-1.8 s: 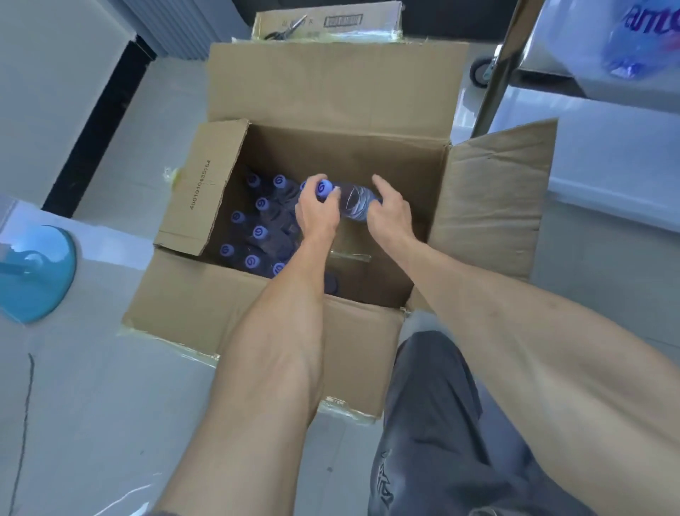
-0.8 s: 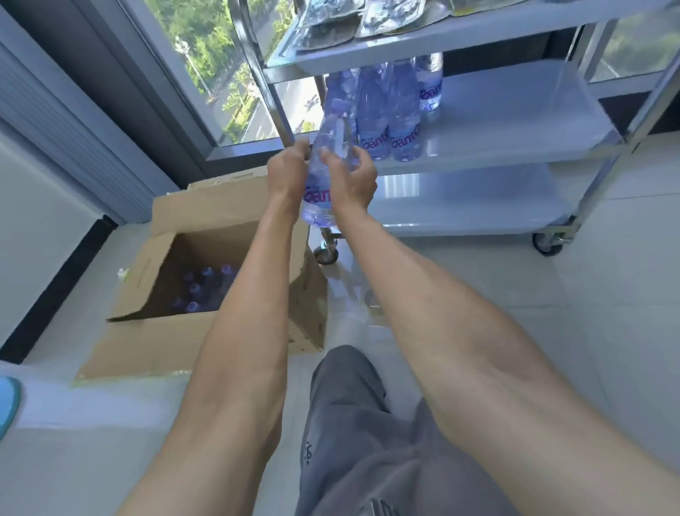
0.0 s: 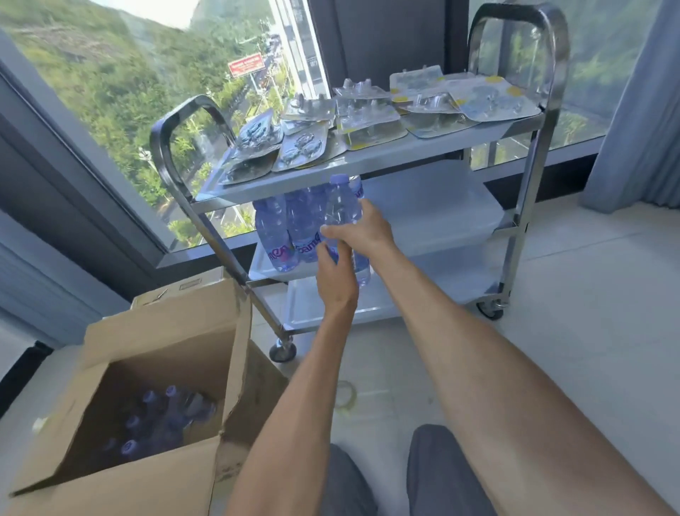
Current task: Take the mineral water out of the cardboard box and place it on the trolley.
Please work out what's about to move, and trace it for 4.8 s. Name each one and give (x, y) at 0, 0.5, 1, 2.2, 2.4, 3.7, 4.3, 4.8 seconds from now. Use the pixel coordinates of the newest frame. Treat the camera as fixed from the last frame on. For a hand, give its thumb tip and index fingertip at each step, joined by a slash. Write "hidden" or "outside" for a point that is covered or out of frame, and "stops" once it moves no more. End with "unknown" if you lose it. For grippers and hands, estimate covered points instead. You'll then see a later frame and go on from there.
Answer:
clear water bottle with purple cap: (344, 226) (363, 229) (348, 250) (353, 209) (352, 208) (346, 194) stops
left hand: (342, 240)/(344, 252) (340, 253)/(356, 256) (340, 267)/(350, 277) (337, 232)/(322, 237) (335, 235)/(321, 240) (331, 240)/(324, 251) (298, 281)/(299, 284) (206, 346)/(209, 346)
right hand: (321, 227)/(349, 208) (361, 216)/(364, 219) (345, 230)/(366, 235) (349, 233)/(366, 224) (367, 237)/(371, 231) (361, 218)/(360, 213) (350, 265)/(352, 254) (273, 315)/(266, 309)

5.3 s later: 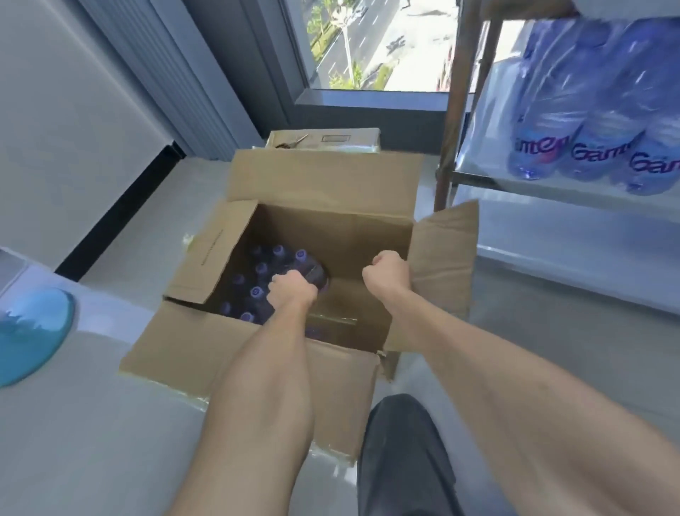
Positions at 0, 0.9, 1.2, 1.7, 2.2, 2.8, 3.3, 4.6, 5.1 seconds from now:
clear water bottle with purple cap: hidden (324, 328) (347, 314) (367, 279) outside outside outside outside outside
left hand: (309, 284)/(292, 281) (323, 329)/(313, 331) (337, 306)/(337, 301) (342, 191)/(345, 230) (614, 260)/(612, 297) outside outside outside/(659, 148) outside/(655, 147)
right hand: (372, 270)/(372, 263) (359, 308)/(366, 309) (354, 299)/(354, 288) (344, 261)/(367, 236) outside/(635, 219) outside outside outside outside

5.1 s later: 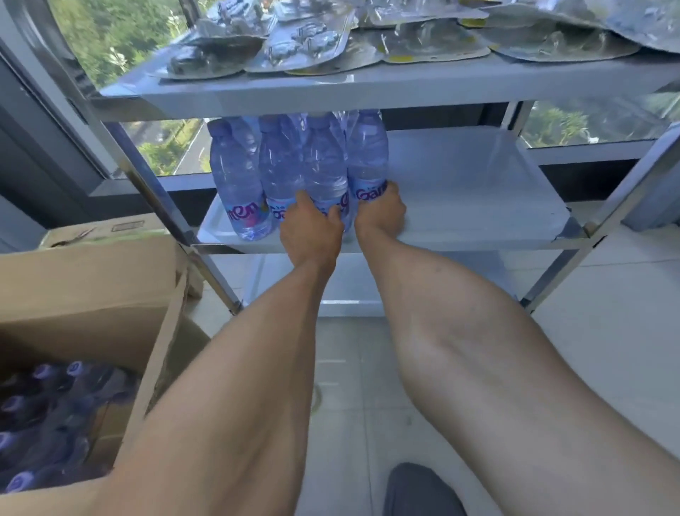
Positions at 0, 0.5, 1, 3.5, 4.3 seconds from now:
left hand: (331, 203)/(311, 202) (332, 203)/(309, 199) (191, 242)/(185, 236) (62, 491)/(69, 478) (37, 436)/(27, 432)
right hand: (370, 190)/(379, 190) (361, 194)/(384, 190) (338, 250)/(342, 231) (109, 390)/(100, 396) (106, 410)/(109, 390)

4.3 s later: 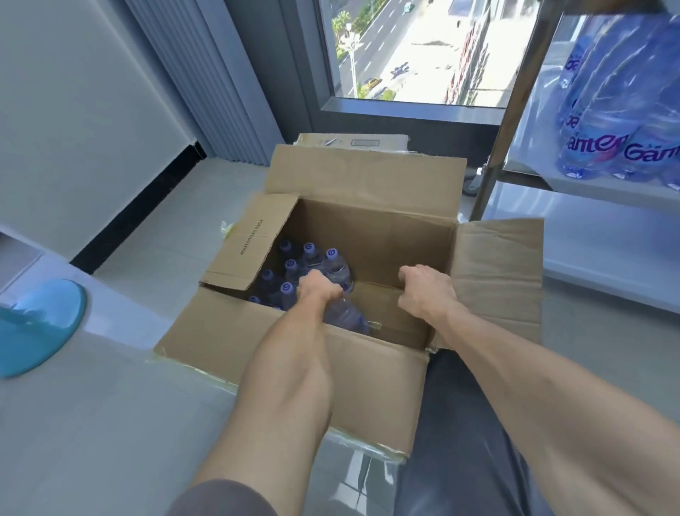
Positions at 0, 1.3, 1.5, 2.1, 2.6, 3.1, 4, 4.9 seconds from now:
clear water bottle with purple cap: (342, 313) outside outside outside outside outside outside outside
left hand: (339, 294)/(325, 288) outside outside outside outside outside outside outside
right hand: (407, 294)/(402, 279) outside outside outside outside outside outside outside

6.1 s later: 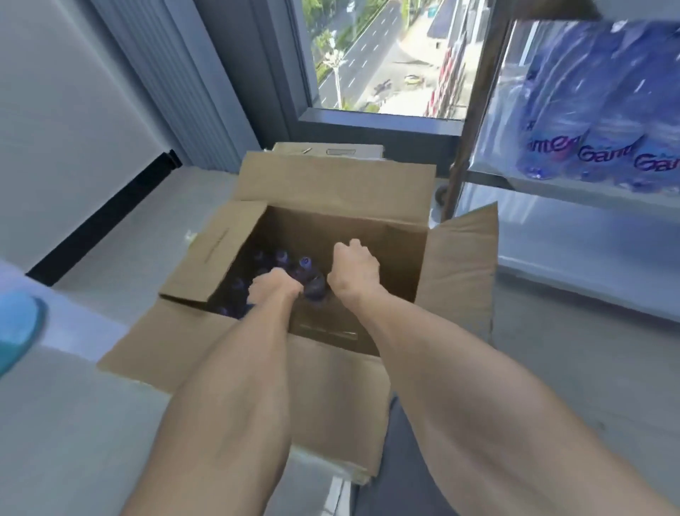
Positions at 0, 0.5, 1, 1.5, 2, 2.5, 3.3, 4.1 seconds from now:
clear water bottle with purple cap: hidden hidden (281, 328) (329, 282) (407, 171) (630, 144) outside outside
right hand: (338, 268)/(339, 259) (339, 311)/(344, 301) (330, 328)/(342, 321) (320, 282)/(338, 274) (404, 136)/(404, 172) outside/(649, 127) outside outside

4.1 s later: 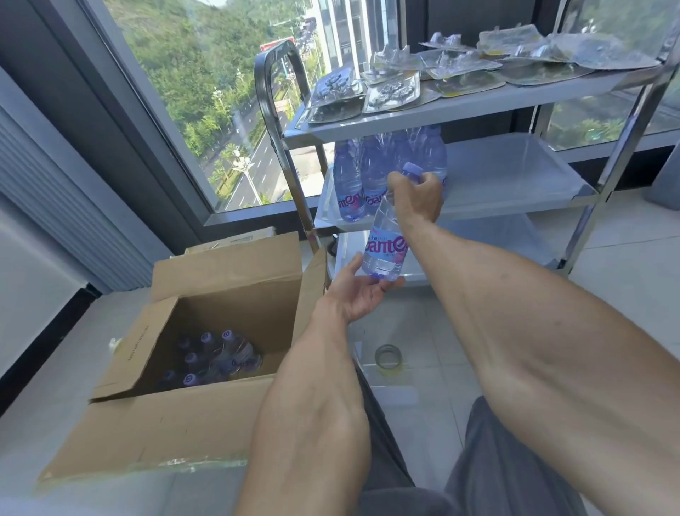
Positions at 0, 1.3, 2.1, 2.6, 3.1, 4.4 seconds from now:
clear water bottle with purple cap: (392, 226) (429, 205) (462, 155) (461, 155) (454, 151) (445, 140)
left hand: (359, 254)/(392, 273) (413, 240)/(416, 249) (442, 158)/(427, 160) (438, 185)/(419, 190) (436, 185)/(425, 199) (435, 192)/(428, 208)
right hand: (394, 179)/(403, 174) (412, 190)/(441, 184) (453, 158)/(475, 144) (460, 180)/(481, 149) (457, 166)/(463, 160) (446, 155)/(458, 147)

